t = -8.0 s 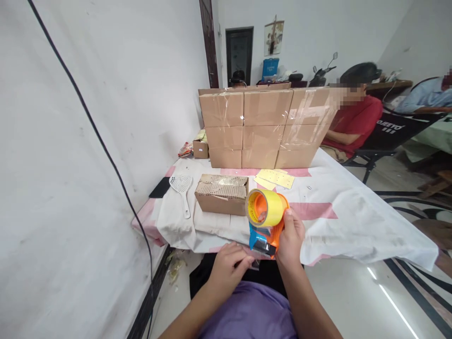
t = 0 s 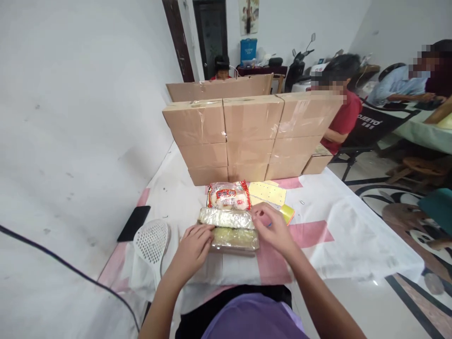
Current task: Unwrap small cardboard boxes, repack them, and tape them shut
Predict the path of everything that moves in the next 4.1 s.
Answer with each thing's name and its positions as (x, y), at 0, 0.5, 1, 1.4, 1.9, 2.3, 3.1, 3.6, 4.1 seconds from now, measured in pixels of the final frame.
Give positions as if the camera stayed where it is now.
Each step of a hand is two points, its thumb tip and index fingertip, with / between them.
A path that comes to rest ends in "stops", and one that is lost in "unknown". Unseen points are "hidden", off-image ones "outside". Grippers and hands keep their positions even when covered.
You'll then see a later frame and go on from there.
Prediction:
small cardboard box with yellowish taped flaps: (230, 232) (228, 220) (222, 222) (221, 222) (224, 221) (222, 221) (219, 238) (222, 239) (223, 243)
left hand: (208, 243)/(214, 244) (208, 235)/(214, 224) (208, 240)/(207, 243) (218, 237)/(220, 256) (219, 239)/(219, 256) (213, 240)/(217, 256) (223, 250)/(217, 269) (219, 255)/(220, 273) (217, 268)/(224, 282)
right hand: (255, 225)/(250, 220) (245, 203)/(248, 190) (235, 238)/(221, 232) (233, 245)/(218, 233) (220, 235)/(222, 242) (218, 237)/(224, 244) (224, 251)/(229, 252) (224, 260)/(237, 265) (226, 261)/(236, 269)

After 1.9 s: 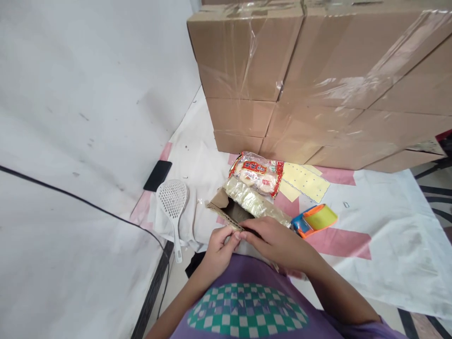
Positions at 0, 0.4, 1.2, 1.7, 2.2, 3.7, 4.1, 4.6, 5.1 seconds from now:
small cardboard box with yellowish taped flaps: (249, 213) (246, 211) (238, 226) (242, 231) (242, 233) (239, 229) (246, 231) (244, 231) (241, 230)
crumpled yellowish used tape: hidden hidden hidden hidden hidden (244, 273) (240, 262) (239, 273) (236, 273)
left hand: (239, 233)/(235, 248) (232, 231)/(233, 246) (241, 242)/(231, 257) (237, 250)/(234, 266) (232, 261)/(237, 276) (237, 254)/(230, 275) (249, 273)/(249, 296) (240, 275)/(229, 294) (236, 276)/(225, 300)
right hand: (242, 232)/(243, 238) (239, 229)/(245, 240) (241, 242)/(246, 244) (240, 256)/(254, 263) (242, 255)/(251, 264) (239, 259)/(260, 271) (242, 263)/(256, 280) (242, 268)/(259, 285) (242, 271)/(260, 288)

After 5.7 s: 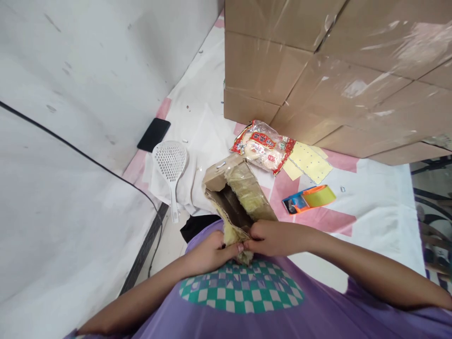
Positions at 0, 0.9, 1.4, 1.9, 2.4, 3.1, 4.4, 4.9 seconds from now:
small cardboard box with yellowish taped flaps: (239, 200) (227, 195) (218, 198) (217, 202) (208, 200) (231, 206) (260, 214) (254, 210)
crumpled yellowish used tape: (237, 240) (222, 222) (225, 219) (229, 229) (211, 223) (220, 229) (190, 247) (216, 219)
left hand: (245, 247)/(249, 255) (236, 220)/(237, 250) (244, 226)/(241, 249) (241, 241)/(234, 254) (228, 223)/(232, 235) (218, 235)/(211, 253) (209, 237)/(205, 255) (220, 208)/(204, 226)
right hand: (245, 246)/(260, 256) (239, 243)/(248, 257) (240, 224)/(241, 255) (249, 220)/(258, 230) (235, 222)/(222, 211) (256, 215)/(263, 223) (276, 203)/(285, 214) (274, 204)/(281, 216)

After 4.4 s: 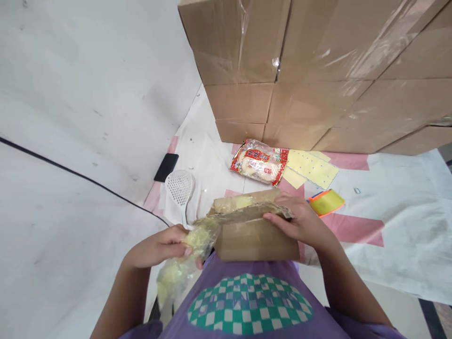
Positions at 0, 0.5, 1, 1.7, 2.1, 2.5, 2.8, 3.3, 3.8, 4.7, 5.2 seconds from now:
small cardboard box with yellowish taped flaps: (254, 226) (249, 223) (249, 226) (282, 228) (247, 200) (246, 204) stops
crumpled yellowish used tape: (185, 261) (210, 234) (171, 269) (156, 256) (149, 250) (190, 234) (203, 239) hidden (274, 232) (308, 236) (289, 214)
left hand: (199, 251)/(201, 269) (211, 224)/(200, 242) (194, 245)/(170, 257) unknown
right hand: (262, 213)/(275, 224) (261, 215)/(271, 226) (268, 231)/(280, 240) (303, 232)/(304, 241) (258, 222)/(257, 224) (211, 273)/(218, 240) (208, 248)/(217, 257) outside (337, 270)/(332, 264) (333, 237)/(331, 232) (305, 230)/(305, 218)

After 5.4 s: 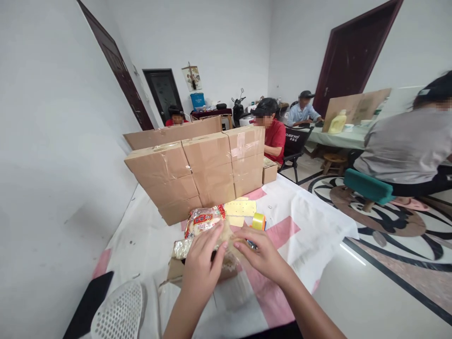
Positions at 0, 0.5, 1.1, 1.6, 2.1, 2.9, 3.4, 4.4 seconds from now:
crumpled yellowish used tape: (227, 242) (249, 236) (251, 201) (239, 195) (238, 198) (241, 198) (252, 199) (266, 222)
left hand: (226, 246)/(225, 225) (249, 234)/(250, 230) (254, 192)/(253, 199) (240, 187)/(239, 192) (234, 192)/(234, 200) (242, 194)/(241, 199) (251, 206)/(253, 195) (274, 228)/(273, 237)
right hand: (236, 244)/(231, 244) (253, 234)/(249, 237) (250, 193)/(255, 199) (245, 195)/(247, 201) (238, 196)/(242, 202) (242, 198)/(245, 196) (253, 196)/(255, 194) (266, 213)/(264, 214)

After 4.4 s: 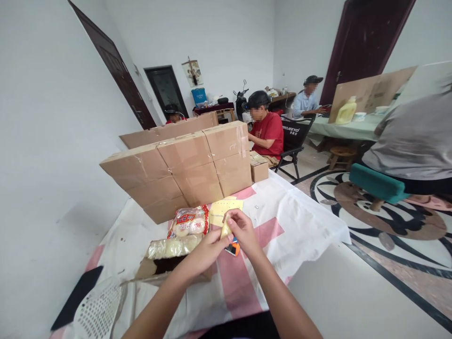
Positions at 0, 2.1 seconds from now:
left hand: (232, 235)/(232, 245) outside
right hand: (227, 220)/(226, 220) (190, 309)/(195, 314)

